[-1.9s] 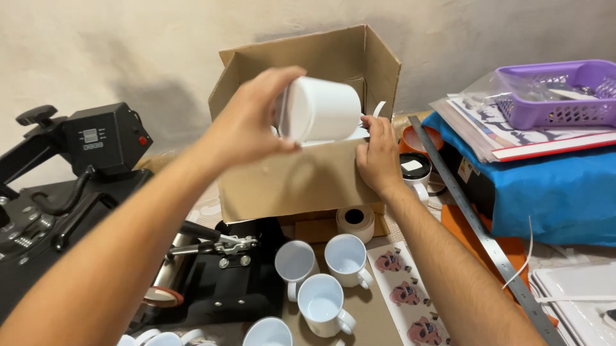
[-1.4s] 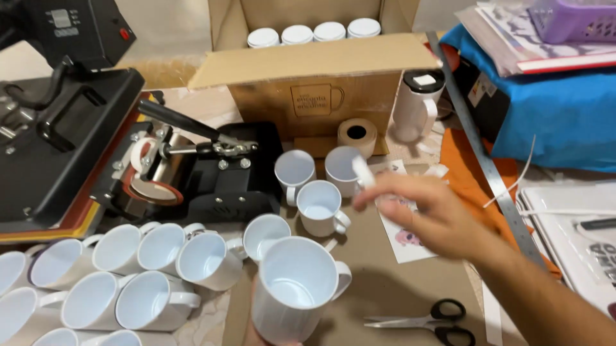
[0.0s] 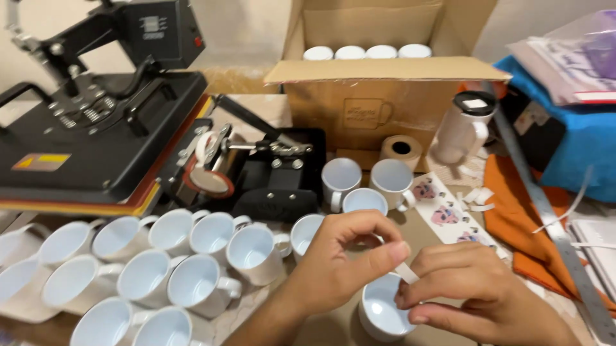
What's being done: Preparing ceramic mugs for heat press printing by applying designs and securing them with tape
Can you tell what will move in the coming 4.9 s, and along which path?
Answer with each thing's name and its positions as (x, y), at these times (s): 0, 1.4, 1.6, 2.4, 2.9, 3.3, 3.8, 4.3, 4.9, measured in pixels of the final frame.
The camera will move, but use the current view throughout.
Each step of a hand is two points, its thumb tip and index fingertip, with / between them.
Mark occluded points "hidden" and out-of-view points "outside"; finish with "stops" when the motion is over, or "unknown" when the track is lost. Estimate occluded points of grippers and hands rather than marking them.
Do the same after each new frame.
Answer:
piece of white tape: (406, 273) (414, 241) (414, 242) (515, 222) (436, 227) (602, 113) (526, 175) (431, 254) (430, 244)
white tape backing strip: hidden hidden hidden (393, 253) (382, 257) (375, 253) stops
left hand: (401, 246)/(398, 252) (407, 240)/(411, 246) (409, 240)/(413, 246) (386, 232)/(387, 238) (391, 233)/(394, 242) (383, 231)/(387, 234) (397, 221)/(404, 216) (398, 223)/(402, 220) (404, 223)/(407, 224)
right hand: (409, 317)/(399, 309) (422, 246)/(424, 228) (421, 244)/(422, 229) (539, 219)/(526, 222) (459, 253)/(470, 236) (567, 181)/(596, 131) (548, 237)/(501, 222) (501, 260)/(462, 259) (500, 252)/(459, 253)

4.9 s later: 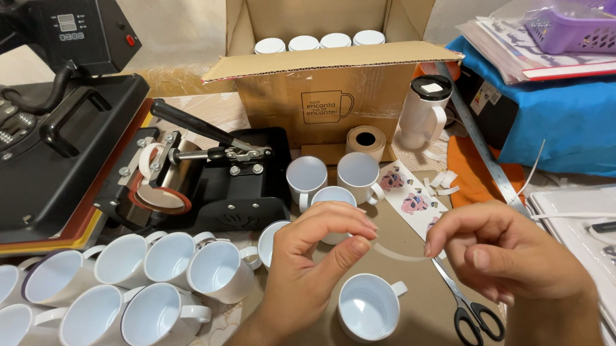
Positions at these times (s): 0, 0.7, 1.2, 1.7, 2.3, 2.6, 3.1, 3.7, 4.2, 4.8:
black-handled scissors: (462, 306) (462, 306) (462, 292) (477, 293) (423, 313) (421, 311) (420, 308) (430, 305) (468, 308) (454, 322)
piece of white tape: (398, 255) (381, 231) (366, 223) (391, 236) (400, 238) (402, 238) (400, 237) (379, 241) (336, 190) (293, 193)
piece of white tape: hidden hidden hidden hidden hidden hidden hidden hidden (364, 220) (333, 219)
left hand: (368, 238)/(372, 238) (350, 246)/(356, 244) (338, 241)/(337, 233) (357, 242)/(362, 237) (375, 240)/(374, 241) (374, 239)/(372, 241) (375, 238)/(372, 241) (371, 232)/(369, 239) (355, 231)/(325, 200) (307, 254)/(272, 207)
right hand: (470, 256)/(429, 255) (465, 247)/(408, 210) (459, 296)/(463, 270) (480, 324)/(479, 304) outside/(407, 336) outside/(404, 326) (383, 344)/(401, 321) outside/(414, 326) outside/(453, 309) (430, 220)/(413, 207)

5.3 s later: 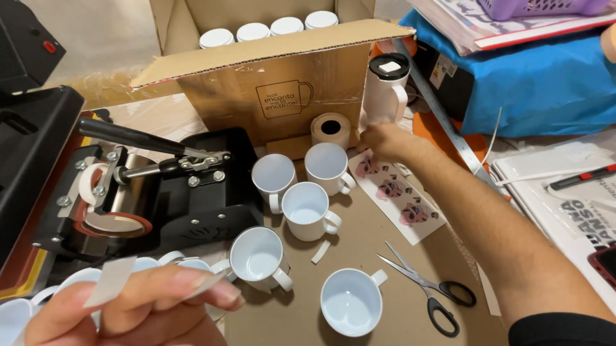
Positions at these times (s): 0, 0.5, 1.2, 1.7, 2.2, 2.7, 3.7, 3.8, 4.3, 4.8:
white ceramic mug: (351, 302) (351, 302) (351, 302) (351, 302) (340, 315) (315, 307) (315, 238) (317, 245) (322, 260) (328, 281)
paper sheet with pink printed designs: (394, 192) (417, 195) (334, 280) (342, 279) outside outside (284, 224) (288, 233) (306, 248) (305, 302)
piece of white tape: (111, 281) (274, 173) (316, 333) (291, 290) (268, 251) (255, 161) (246, 154) (263, 157) (298, 180) (311, 202)
piece of white tape: (207, 284) hidden hidden hidden hidden (329, 191) (185, 333) (197, 336) outside hidden
left hand: outside/(91, 286) (369, 312)/(262, 228) outside (365, 339)/(294, 300) (344, 343)/(272, 256) (269, 334)/(266, 161) (337, 294)/(231, 186) (332, 294)/(245, 191) (336, 318)/(282, 207) (334, 329)/(290, 229)
right hand: (373, 168)/(358, 151) (496, 164)/(491, 161) (350, 251)/(345, 254) (364, 268)/(363, 275) (387, 307)/(365, 299) (376, 314)/(346, 275) (347, 277)/(331, 251) (353, 284)/(326, 261) (359, 308)/(320, 251) outside/(320, 236)

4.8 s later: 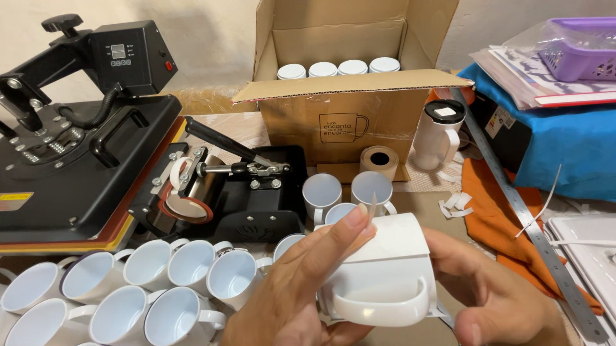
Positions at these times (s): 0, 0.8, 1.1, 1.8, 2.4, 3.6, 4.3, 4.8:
white ceramic mug: (377, 271) (380, 260) (383, 245) (408, 263) (379, 266) (336, 258) (355, 258) (351, 266)
paper sheet with pink printed designs: (385, 238) (389, 231) (380, 222) (409, 242) (385, 236) (365, 231) (385, 235) (386, 247)
piece of white tape: (372, 206) (387, 224) (427, 251) (465, 283) (461, 193) (477, 264) (521, 293) (556, 316)
piece of white tape: hidden hidden hidden hidden (236, 294) (296, 147) (314, 155) (313, 154)
left hand: (373, 319)/(356, 219) (354, 298)/(363, 241) outside/(405, 265) outside/(435, 288) (384, 322)/(329, 192) (302, 221)/(296, 155) (319, 296)/(321, 158) (313, 299)/(318, 159)
right hand: (467, 326)/(373, 237) (450, 297)/(379, 239) (417, 242)/(392, 236) (492, 254)/(470, 267) (420, 337)/(455, 201) (376, 297)/(491, 279) (410, 288)/(433, 267) (396, 273)/(542, 308)

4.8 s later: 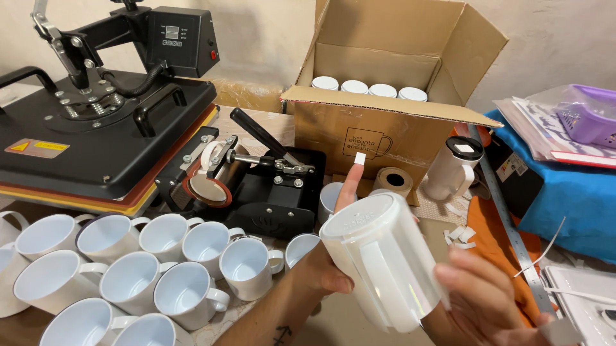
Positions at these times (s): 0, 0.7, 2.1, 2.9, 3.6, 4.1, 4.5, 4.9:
white ceramic mug: (382, 261) (384, 263) (372, 244) (371, 243) (375, 260) (374, 251) (378, 259) (383, 268)
paper sheet with pink printed designs: (414, 252) (416, 259) (403, 209) (403, 209) (414, 221) (414, 219) (421, 227) (406, 221)
piece of white tape: (360, 159) (363, 164) (284, 159) (287, 158) (281, 168) (292, 164) (296, 166) (260, 209)
left hand: (346, 284)/(357, 166) (352, 287)/(363, 169) (405, 290)/(285, 172) (408, 290)/(284, 170) (412, 305)/(282, 182) (418, 310)/(293, 178) (417, 315)/(297, 179) (367, 266)/(309, 214)
right hand: (413, 280)/(552, 320) (423, 309)/(444, 281) (424, 288)/(424, 291) (423, 294)/(423, 297) (419, 287)/(469, 291) (409, 295)/(446, 290) (418, 296)/(449, 302) (444, 279)/(448, 250)

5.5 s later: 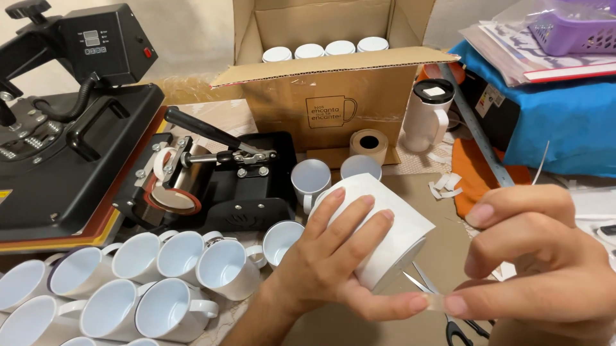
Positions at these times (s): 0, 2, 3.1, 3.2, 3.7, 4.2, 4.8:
white ceramic mug: (373, 229) (378, 217) (332, 216) (330, 215) (328, 219) (327, 220) (335, 224)
paper sheet with pink printed designs: (385, 221) (376, 228) (342, 245) (341, 242) (340, 247) (340, 251) (344, 250)
piece of white tape: (435, 303) (424, 128) (415, 237) (391, 260) (384, 234) (386, 228) (383, 255)
left hand: (423, 288)/(424, 299) (274, 228)/(288, 171) (346, 251)/(333, 189) (348, 253)/(333, 193) (350, 260)/(332, 197) (353, 269)/(328, 198) (351, 267)/(347, 198)
right hand: outside/(446, 312) (416, 219)/(427, 140) (439, 231)/(424, 232) (410, 248)/(402, 254) (387, 235)/(390, 234) (378, 235)/(392, 231) (404, 236)/(401, 246)

